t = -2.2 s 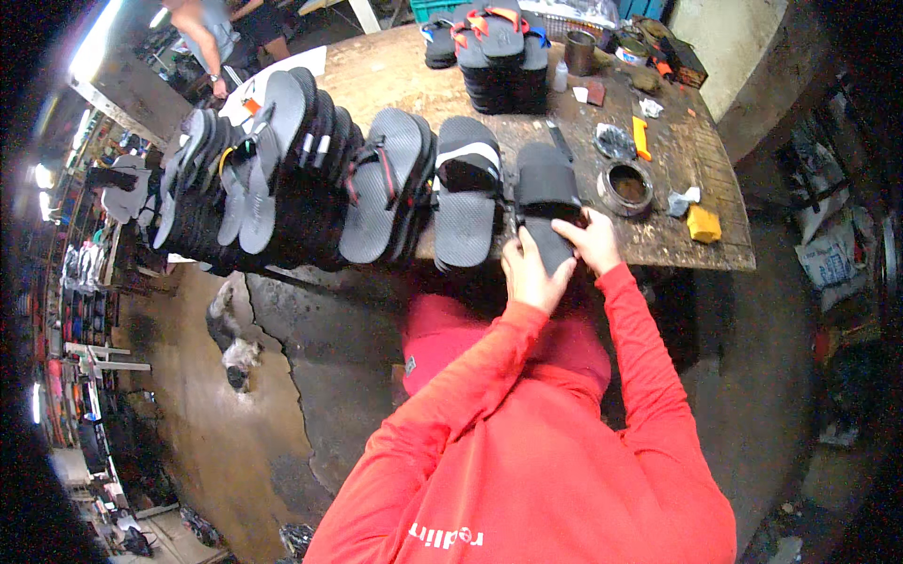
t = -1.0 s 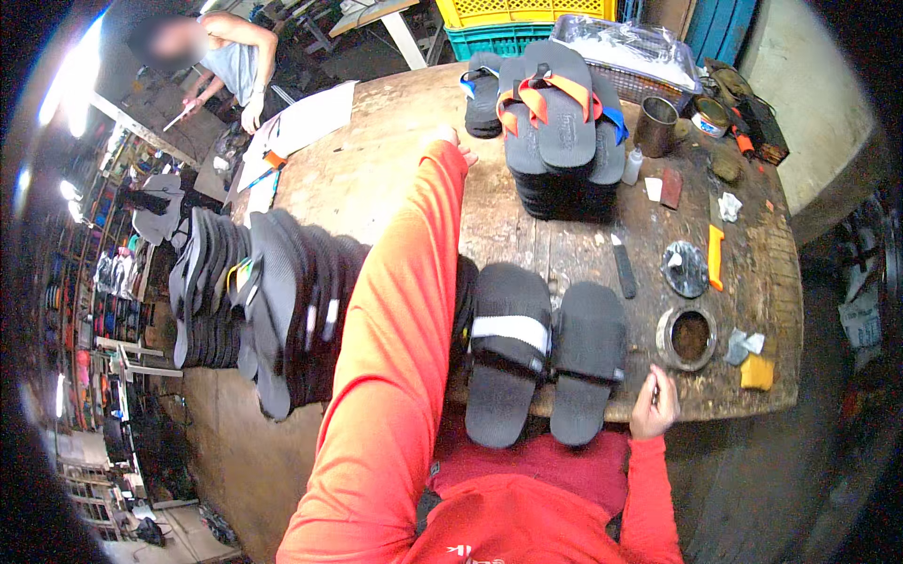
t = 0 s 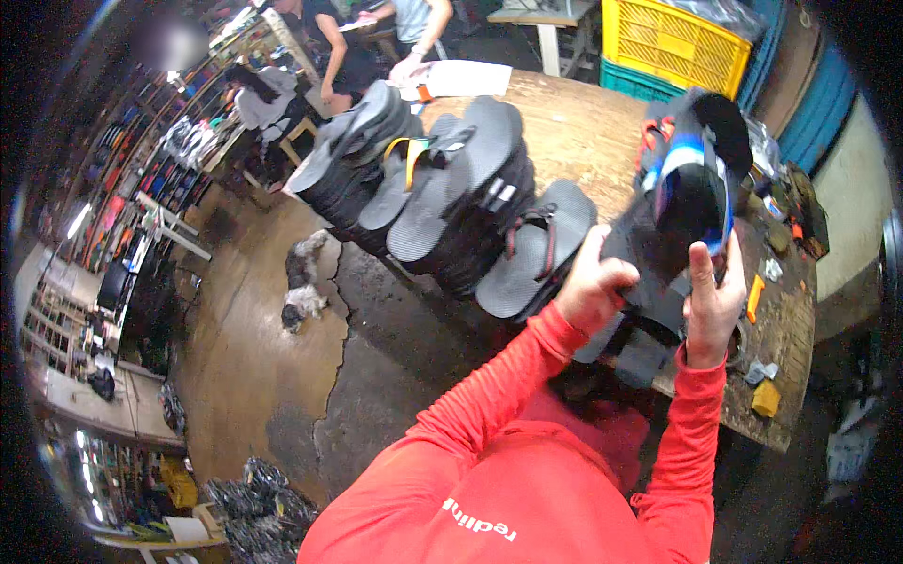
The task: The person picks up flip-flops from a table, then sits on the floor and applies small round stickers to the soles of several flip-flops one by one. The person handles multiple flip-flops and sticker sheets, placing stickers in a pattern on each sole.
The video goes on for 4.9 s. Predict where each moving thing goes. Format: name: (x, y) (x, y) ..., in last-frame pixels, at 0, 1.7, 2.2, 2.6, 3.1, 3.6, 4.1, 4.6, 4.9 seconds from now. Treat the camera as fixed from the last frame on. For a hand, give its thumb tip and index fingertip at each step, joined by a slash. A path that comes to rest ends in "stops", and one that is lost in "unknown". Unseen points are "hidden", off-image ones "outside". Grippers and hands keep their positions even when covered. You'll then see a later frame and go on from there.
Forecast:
pair of blue-strap black flip-flops: (684, 197) (618, 276) (772, 353) (792, 315) stops
round metal can lid: (733, 293) (733, 293) (733, 293) (733, 293) (733, 293) (733, 293) (727, 291) (743, 287) (734, 327)
left hand: (634, 272)/(622, 227) (576, 306)/(598, 285) (655, 382)/(666, 340) (579, 445)/(595, 416) (532, 435)/(538, 417) (515, 452)/(519, 435) (512, 424)/(516, 410) (513, 413)/(516, 403) (512, 409)/(516, 401)
right hand: (702, 252)/(709, 228) (634, 308)/(664, 285) (780, 375)/(777, 366) (798, 311)/(797, 327) (764, 387)/(780, 385) (740, 310)/(747, 300) (718, 316)/(728, 276) (732, 310)/(746, 275) (722, 352)/(740, 313)

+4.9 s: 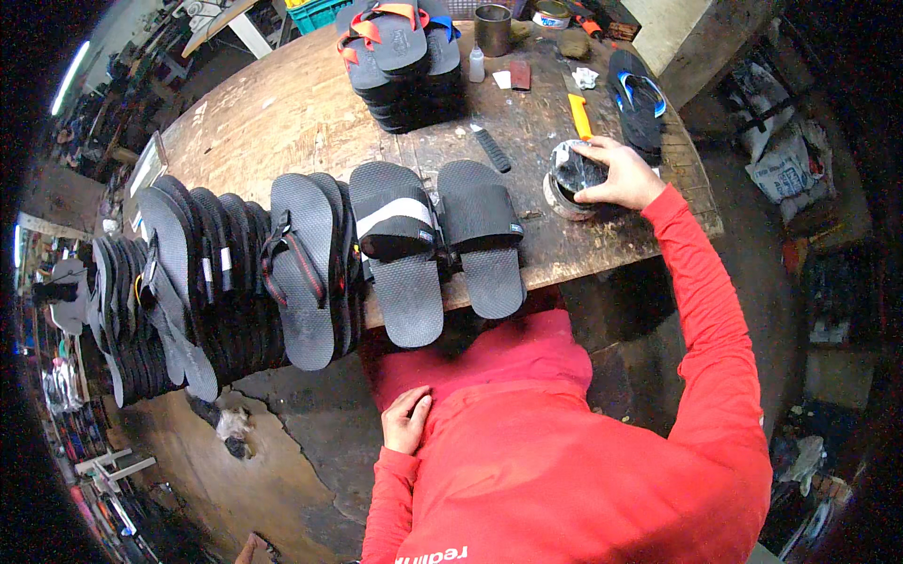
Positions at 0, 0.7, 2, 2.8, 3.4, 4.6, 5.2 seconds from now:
pair of blue-strap black flip-flops: (638, 102) (638, 102) (623, 86) (565, 90) stops
round metal can lid: (578, 168) (573, 180) (704, 134) (630, 52) (640, 55) stops
round metal glue can: (567, 196) (564, 196) (691, 140) (624, 63) (637, 63) stops
black-handled knife: (490, 148) (490, 148) (490, 148) (502, 141) (560, 152) (610, 182) (610, 182)
crumpled gray and white scraps: (640, 185) (640, 185) (640, 185) (640, 185) (629, 174) (596, 99) hidden
left hand: (427, 400)/(425, 389) (461, 399)/(459, 381) (618, 118)/(615, 119) (520, 136)/(492, 144) (563, 149)/(561, 128) (418, 453)/(410, 446) (416, 444)/(417, 454)
right hand: (582, 199)/(576, 146) (569, 216)/(572, 155) (691, 150)/(708, 128) (614, 58)/(635, 55) (625, 176)/(629, 167) (589, 107)/(590, 95) (643, 75)/(650, 73)

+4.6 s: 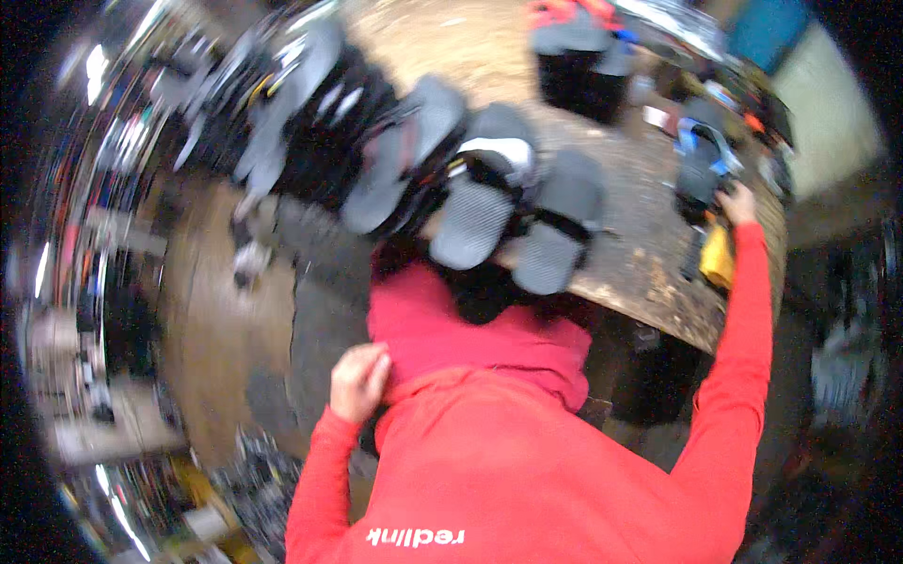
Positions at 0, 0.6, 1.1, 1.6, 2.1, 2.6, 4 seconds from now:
left hand: (384, 360)/(382, 351) (388, 367)/(382, 377) (395, 363)/(392, 372) (399, 363)/(399, 375) (392, 364)/(392, 370) (413, 325)/(417, 318) (324, 307)/(326, 323)
right hand: (716, 190)/(722, 181) (776, 196)/(783, 198) (802, 257)/(802, 265) (795, 230)/(800, 225) (598, 365)/(609, 360) (588, 269)/(598, 274) (525, 408)/(525, 417)

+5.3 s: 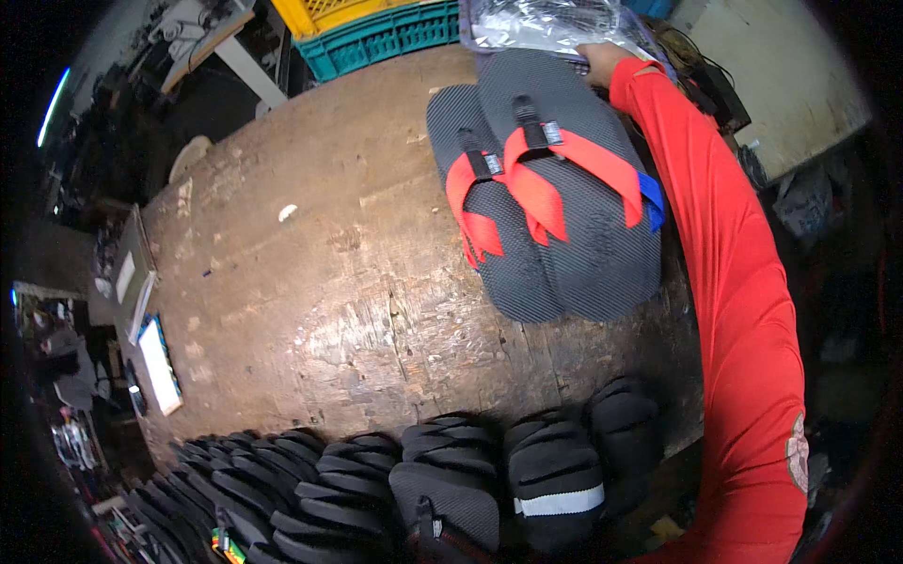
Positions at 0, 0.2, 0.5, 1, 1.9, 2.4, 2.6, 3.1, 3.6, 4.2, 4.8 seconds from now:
purple plastic basket: (553, 31) (555, 33) (668, 50) (772, 467) (589, 556) (585, 563) stops
bundle of clear plastic bags: (550, 20) (548, 11) (684, 112) (810, 486) (594, 562) (598, 561) (595, 548) (600, 551) (606, 538) (611, 563) outside
left hand: (327, 394)/(330, 400) (319, 382)/(323, 390) (319, 375)/(321, 381) (372, 457)/(372, 456) (318, 523)/(321, 523) (329, 561)/(331, 560) (325, 558)/(327, 550) (417, 540)/(419, 533) (407, 537)/(411, 529) (407, 530)/(413, 523) (407, 529)/(414, 522)
right hand: (585, 82)/(574, 54) (596, 59)/(587, 37) (691, 63)/(691, 38) (776, 498)/(794, 479) outside outside/(599, 550) (557, 558)/(580, 546) outside/(573, 559) (578, 548)/(590, 530) outside outside

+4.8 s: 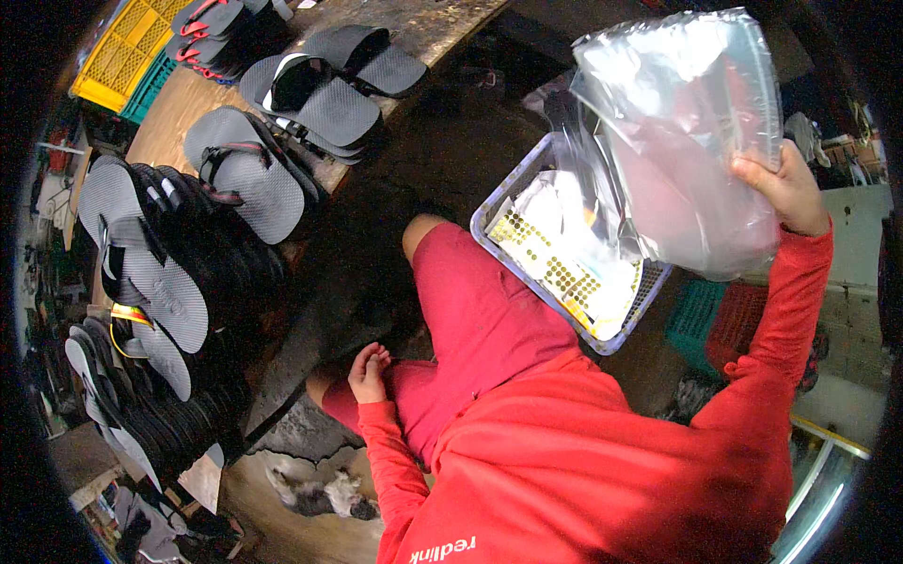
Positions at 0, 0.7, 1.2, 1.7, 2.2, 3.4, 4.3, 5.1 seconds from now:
bundle of clear plastic bags: (680, 138) outside outside (384, 29) hidden (349, 32) stops
sheet of round gold stickers: hidden hidden hidden hidden hidden (584, 226) (415, 370) (388, 351)
left hand: (372, 354)/(374, 343) (369, 356)/(371, 346) (383, 355)/(385, 346) (388, 343)/(389, 336) (370, 352)/(371, 343) (377, 344)/(377, 334) (395, 373)/(401, 347) (371, 350)/(378, 334)
right hand: (738, 169)/(728, 160) outside outside (416, 3)/outside (473, 7)/outside (587, 181)/(584, 181) (455, 440)/(451, 433) (416, 336)/(398, 306)

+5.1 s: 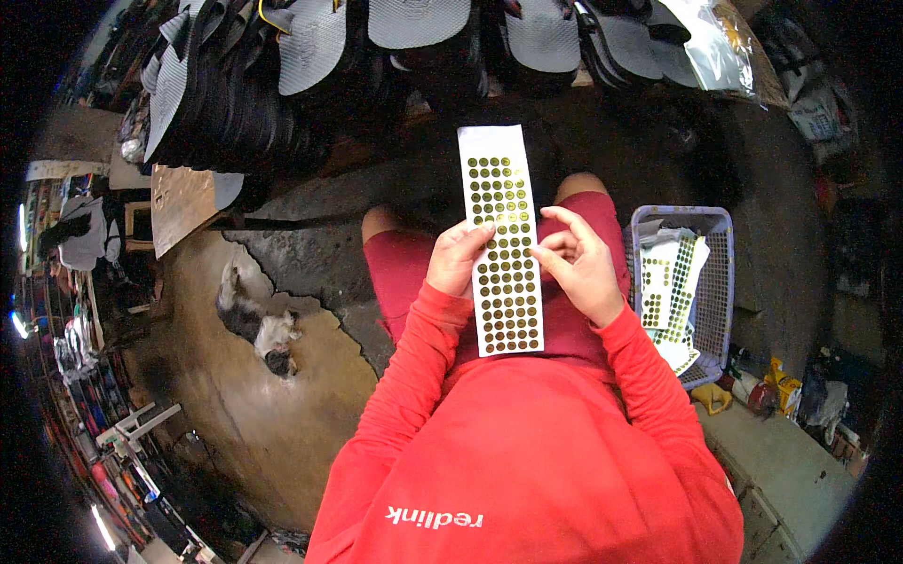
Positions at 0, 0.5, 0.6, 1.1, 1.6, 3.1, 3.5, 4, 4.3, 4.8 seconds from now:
sheet of round gold stickers: (502, 240) (484, 229) (484, 227) (484, 224) (476, 228) (519, 227) stops
left hand: (491, 226)/(505, 220) (487, 224)/(490, 195) (485, 221)/(484, 192) (476, 221)/(477, 192) (469, 225)/(478, 211) (516, 221)/(529, 210) (511, 221)/(525, 210) (499, 220)/(510, 207) stops
right hand: (540, 249)/(547, 213) (504, 228)/(502, 220) (501, 224)/(500, 216) (486, 183)/(482, 170) outside (535, 235)/(534, 220) (532, 230)/(531, 219) (624, 128)/(624, 123) (623, 111)/(621, 108) (625, 108)/(631, 109)

